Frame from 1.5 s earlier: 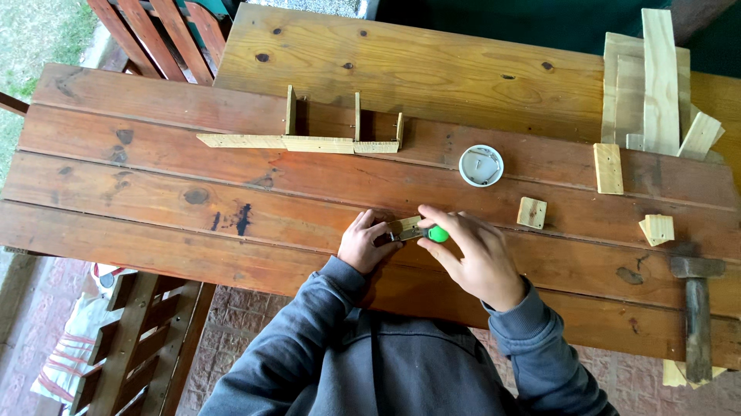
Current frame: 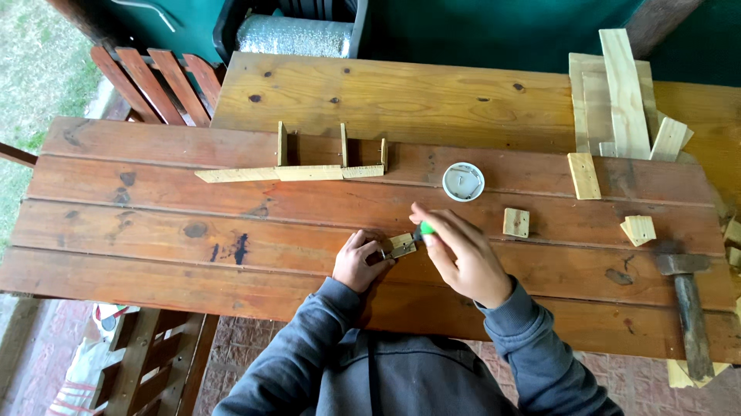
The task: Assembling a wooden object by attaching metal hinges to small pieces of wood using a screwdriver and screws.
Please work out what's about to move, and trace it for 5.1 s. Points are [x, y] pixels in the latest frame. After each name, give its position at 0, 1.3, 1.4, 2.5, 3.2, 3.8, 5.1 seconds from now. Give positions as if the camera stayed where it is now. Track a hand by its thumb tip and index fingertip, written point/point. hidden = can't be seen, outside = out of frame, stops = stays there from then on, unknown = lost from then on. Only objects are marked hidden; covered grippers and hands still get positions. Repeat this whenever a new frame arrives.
green-handled screwdriver: [424, 230] [431, 226] [431, 225] [454, 225] [419, 254] [493, 181] [407, 249]
right hand: [428, 236]/[407, 209] [435, 229]/[426, 198] [435, 227]/[424, 201] [447, 229]/[434, 213] [413, 253]/[406, 244] [483, 186]/[486, 162] [389, 253]/[397, 232]

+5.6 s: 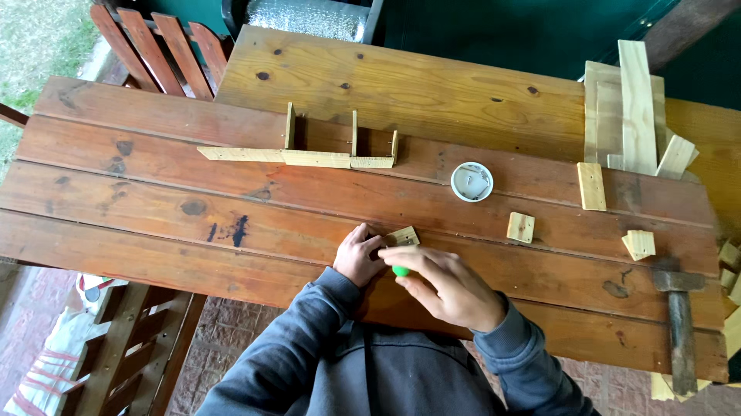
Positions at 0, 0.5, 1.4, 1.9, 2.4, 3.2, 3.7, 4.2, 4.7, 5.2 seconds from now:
green-handled screwdriver: [401, 268] [411, 260] [396, 266] hidden hidden [404, 263] [403, 255] [382, 263] [388, 254] [377, 248]
right hand: [399, 276]/[384, 259] [408, 267]/[393, 250] [399, 272]/[381, 246] [409, 267]/[382, 251] [397, 271]/[385, 256] [397, 272]/[387, 244] [399, 264]/[385, 239] [374, 264]/[358, 253] [374, 262]/[368, 243] [361, 259]/[357, 235]

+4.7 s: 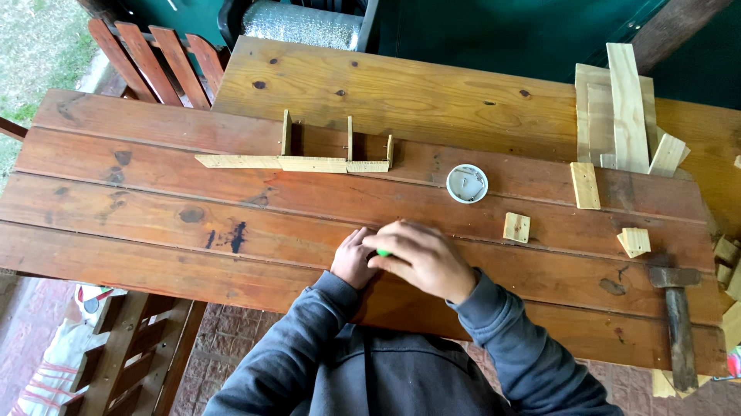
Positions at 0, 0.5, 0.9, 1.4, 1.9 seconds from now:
green-handled screwdriver: [383, 252] [372, 247] [373, 250] [406, 249] [402, 253]
right hand: [370, 260]/[364, 242] [357, 258]/[352, 234] [367, 258]/[355, 251] [392, 252]/[397, 247] [394, 254]/[397, 249]

